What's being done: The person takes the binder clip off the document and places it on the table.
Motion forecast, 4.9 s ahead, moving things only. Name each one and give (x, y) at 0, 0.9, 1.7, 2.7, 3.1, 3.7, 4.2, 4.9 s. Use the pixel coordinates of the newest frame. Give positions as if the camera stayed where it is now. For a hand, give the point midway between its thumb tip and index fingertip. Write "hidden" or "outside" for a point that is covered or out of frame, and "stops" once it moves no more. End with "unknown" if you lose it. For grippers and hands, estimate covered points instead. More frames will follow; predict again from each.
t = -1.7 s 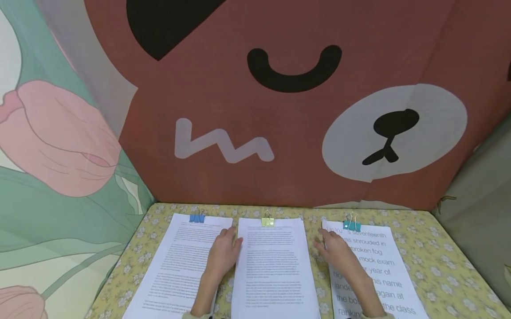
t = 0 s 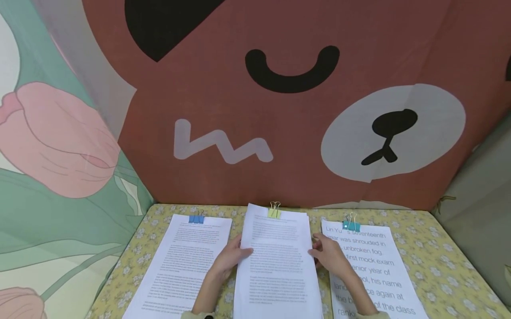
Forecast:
yellow binder clip: (274, 213) (275, 207) (277, 207) (279, 206) (281, 196) (300, 205) (304, 238) (315, 253)
right hand: (313, 243) (318, 200) (278, 194) (277, 200) (281, 191) (300, 197) (307, 227) (314, 241)

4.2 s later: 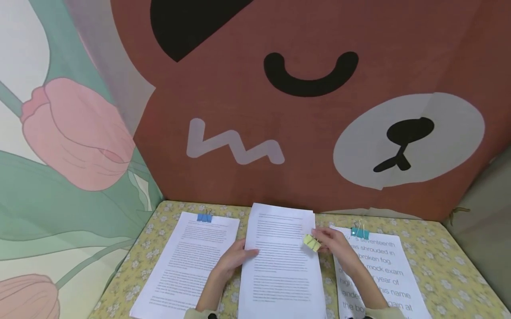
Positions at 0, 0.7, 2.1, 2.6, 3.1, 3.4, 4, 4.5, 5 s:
yellow binder clip: (311, 242) (322, 258) (326, 272) stops
left hand: (263, 246) (262, 246) (250, 251) stops
right hand: (315, 231) (321, 245) (324, 260) (324, 260) (324, 260) (324, 260) (324, 259) stops

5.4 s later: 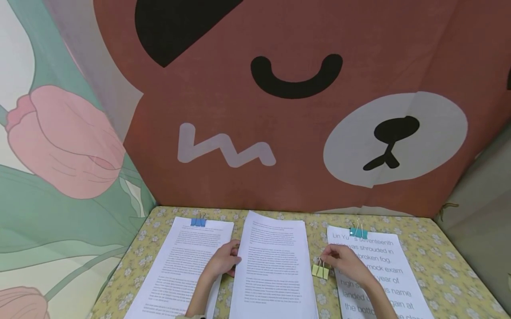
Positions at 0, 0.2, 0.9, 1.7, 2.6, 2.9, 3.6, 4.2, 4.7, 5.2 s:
blue binder clip: (198, 222) (198, 222) (198, 222) (198, 222) (198, 222) (198, 222) (198, 222) (205, 209) (222, 191) (247, 194)
small-print paper stack: (184, 269) (184, 269) (184, 269) (184, 269) (184, 269) (189, 269) (190, 268) (193, 262) (217, 251) (252, 254)
left hand: (245, 253) (245, 252) (246, 253) (219, 234) (171, 251) (166, 250) (161, 255) (165, 243) (185, 233) (224, 238)
right hand: (323, 259) (323, 260) (323, 261) (311, 241) (228, 257) (225, 260) (226, 262) (230, 259) (253, 237) (283, 231)

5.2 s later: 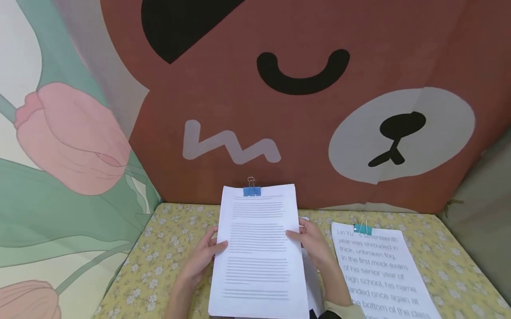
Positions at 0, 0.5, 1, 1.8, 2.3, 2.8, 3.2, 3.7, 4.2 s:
blue binder clip: (252, 191) (258, 196) (276, 205) (279, 216) (279, 216) (278, 215) (280, 216) (281, 217) (284, 214)
small-print paper stack: (258, 250) (262, 255) (276, 264) (282, 269) (282, 269) (280, 267) (280, 267) (280, 267) (284, 265)
left hand: (230, 235) (242, 238) (256, 252) (264, 249) (265, 249) (264, 248) (264, 249) (265, 249) (267, 259)
right hand: (287, 227) (293, 231) (311, 222) (325, 208) (291, 201) (281, 203) (280, 213) (281, 215) (286, 209)

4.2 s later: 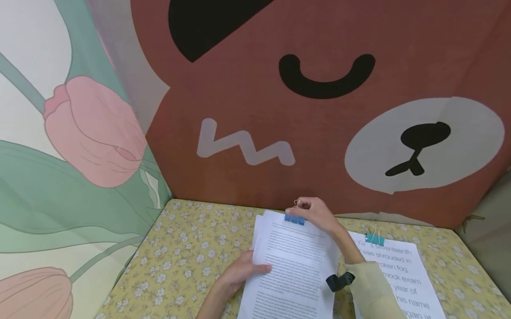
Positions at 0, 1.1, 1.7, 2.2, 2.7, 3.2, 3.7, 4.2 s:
blue binder clip: (295, 218) (293, 214) (269, 232) (254, 248) (242, 255) (235, 257) stops
small-print paper stack: (294, 270) (231, 251) (209, 254) (201, 253) (196, 254) (195, 254) stops
left hand: (276, 262) (210, 231) (188, 230) (177, 229) (171, 232) (170, 231) (169, 231) (165, 230)
right hand: (298, 213) (293, 215) (270, 230) (253, 245) (243, 250) (235, 254) stops

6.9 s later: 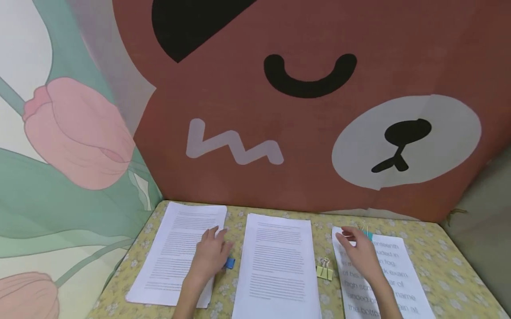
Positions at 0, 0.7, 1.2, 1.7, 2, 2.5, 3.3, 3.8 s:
teal binder clip: (368, 236) (368, 236) (368, 236) (368, 236) (368, 236) (365, 235) (368, 227) (367, 209)
large-print paper stack: (382, 282) (382, 282) (382, 282) (381, 281) (381, 282) (382, 283) (389, 279) (383, 270)
left hand: (232, 237) (330, 263) (357, 282) (357, 284) (359, 286) (351, 282) (356, 284) (352, 275)
right hand: (341, 232) (393, 242) (407, 260) (418, 265) (420, 266) unknown

